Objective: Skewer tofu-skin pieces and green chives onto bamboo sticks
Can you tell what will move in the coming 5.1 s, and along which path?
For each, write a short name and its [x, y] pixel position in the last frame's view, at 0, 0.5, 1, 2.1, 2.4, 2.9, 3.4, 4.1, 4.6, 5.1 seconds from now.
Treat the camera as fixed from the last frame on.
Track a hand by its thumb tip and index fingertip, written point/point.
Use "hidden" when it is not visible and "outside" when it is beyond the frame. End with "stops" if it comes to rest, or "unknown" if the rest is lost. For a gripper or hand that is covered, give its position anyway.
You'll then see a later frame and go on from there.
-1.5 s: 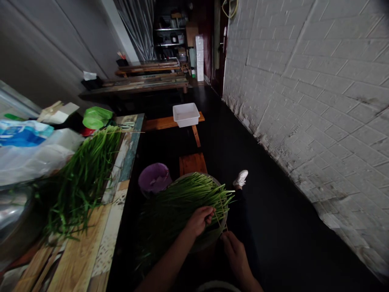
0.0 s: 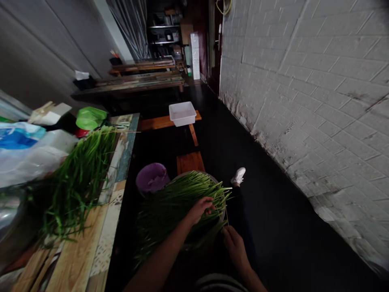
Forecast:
bamboo skewer threaded with green chives: [222, 221] [218, 221] [217, 221] [223, 220] [222, 220] [217, 216] [215, 216] [220, 214] [216, 215] [214, 213]
left hand: [213, 201]/[214, 203] [213, 204]/[214, 206] [213, 207]/[212, 209] [211, 210]/[212, 210] [208, 195]/[209, 196] [206, 196]/[209, 200] [209, 198]/[210, 203] [202, 195]/[203, 191] [206, 198]/[207, 199] [207, 198]/[208, 199]
right hand: [223, 229]/[222, 238] [220, 230]/[219, 238] [220, 231]/[219, 239] [224, 228]/[223, 236] [223, 228]/[221, 235] [219, 223]/[217, 229] [218, 224]/[216, 230] [221, 219]/[220, 225] [218, 221]/[217, 227] [216, 221]/[215, 228]

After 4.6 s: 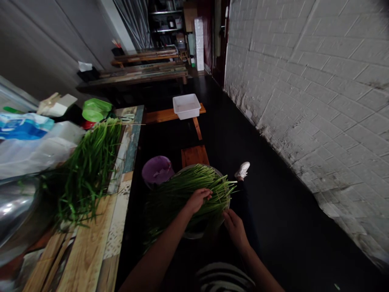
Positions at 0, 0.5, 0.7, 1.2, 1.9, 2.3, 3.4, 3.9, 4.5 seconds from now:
left hand: [212, 191]/[212, 192] [213, 191]/[214, 192] [213, 191]/[214, 193] [213, 192]/[214, 194] [213, 193]/[213, 194] [217, 204]/[218, 205] [216, 193]/[217, 192] [217, 190]/[219, 194] [218, 192]/[219, 197]

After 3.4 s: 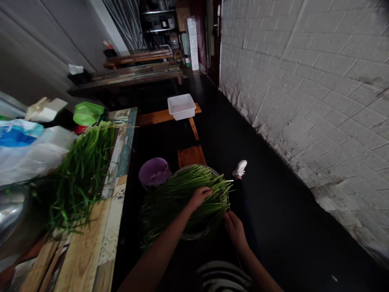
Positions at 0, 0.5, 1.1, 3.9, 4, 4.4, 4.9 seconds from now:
bamboo skewer threaded with green chives: [224, 208] [219, 206] [218, 207] hidden [218, 174] [208, 195] [199, 201]
bare bamboo skewer: hidden hidden hidden [254, 210] [251, 208] [252, 198] hidden
right hand: [225, 214]/[225, 222] [221, 215]/[220, 221] [221, 216]/[220, 222] [254, 218]/[254, 220] [252, 218]/[252, 219] [242, 205]/[240, 211] [203, 209]/[199, 211]

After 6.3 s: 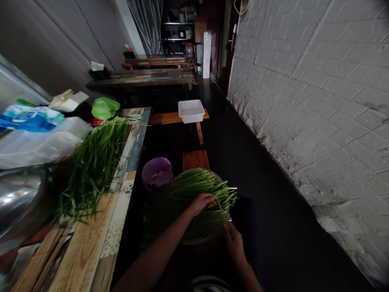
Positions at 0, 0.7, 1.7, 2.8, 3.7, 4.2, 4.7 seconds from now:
bamboo skewer threaded with green chives: [221, 213] [219, 215] [222, 221] [223, 219] [221, 216] [221, 218] [224, 222]
left hand: [216, 196]/[216, 199] [213, 197]/[216, 202] [215, 203]/[216, 205] [220, 207]/[219, 208] [216, 195]/[216, 200] [219, 210]/[219, 214] [212, 201]/[213, 202]

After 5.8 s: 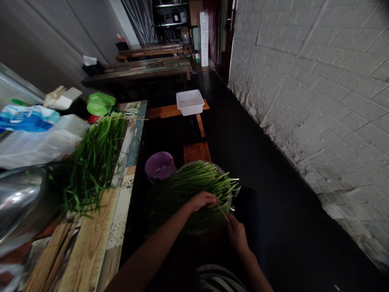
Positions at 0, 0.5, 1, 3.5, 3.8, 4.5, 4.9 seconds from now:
bamboo skewer threaded with green chives: [221, 210] [225, 212] [221, 207] [237, 177] [221, 200] [225, 210] [228, 207]
left hand: [218, 197]/[218, 202] [213, 200]/[214, 201] [214, 191]/[214, 191] [176, 215]/[189, 207] [171, 221]/[185, 205] [218, 185]/[220, 185] [218, 182]/[220, 181]

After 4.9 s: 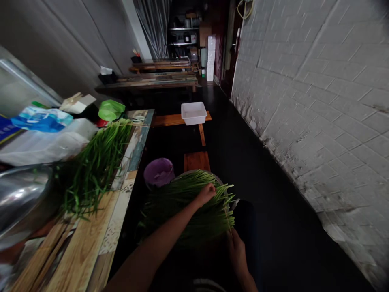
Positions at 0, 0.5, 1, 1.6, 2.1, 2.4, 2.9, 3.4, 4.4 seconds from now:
bamboo skewer threaded with green chives: [224, 219] [223, 214] [223, 215] [223, 215] [222, 207] [227, 193] [229, 190] [223, 222] [220, 214]
bare bamboo skewer: hidden hidden hidden hidden hidden [261, 196] [270, 185] hidden hidden
left hand: [216, 192]/[217, 191] [219, 191]/[221, 191] [221, 193]/[221, 195] [219, 197]/[220, 199] [219, 208]/[225, 202] [206, 211]/[216, 204] [190, 215]/[199, 218] [210, 205]/[212, 203] [217, 192]/[217, 197]
right hand: [227, 233]/[224, 237] [229, 230]/[226, 235] [228, 231]/[226, 236] [229, 231]/[227, 237] [230, 217]/[228, 224] [243, 200]/[242, 209] [251, 191]/[246, 198] [231, 231]/[229, 240] [227, 226]/[225, 231]

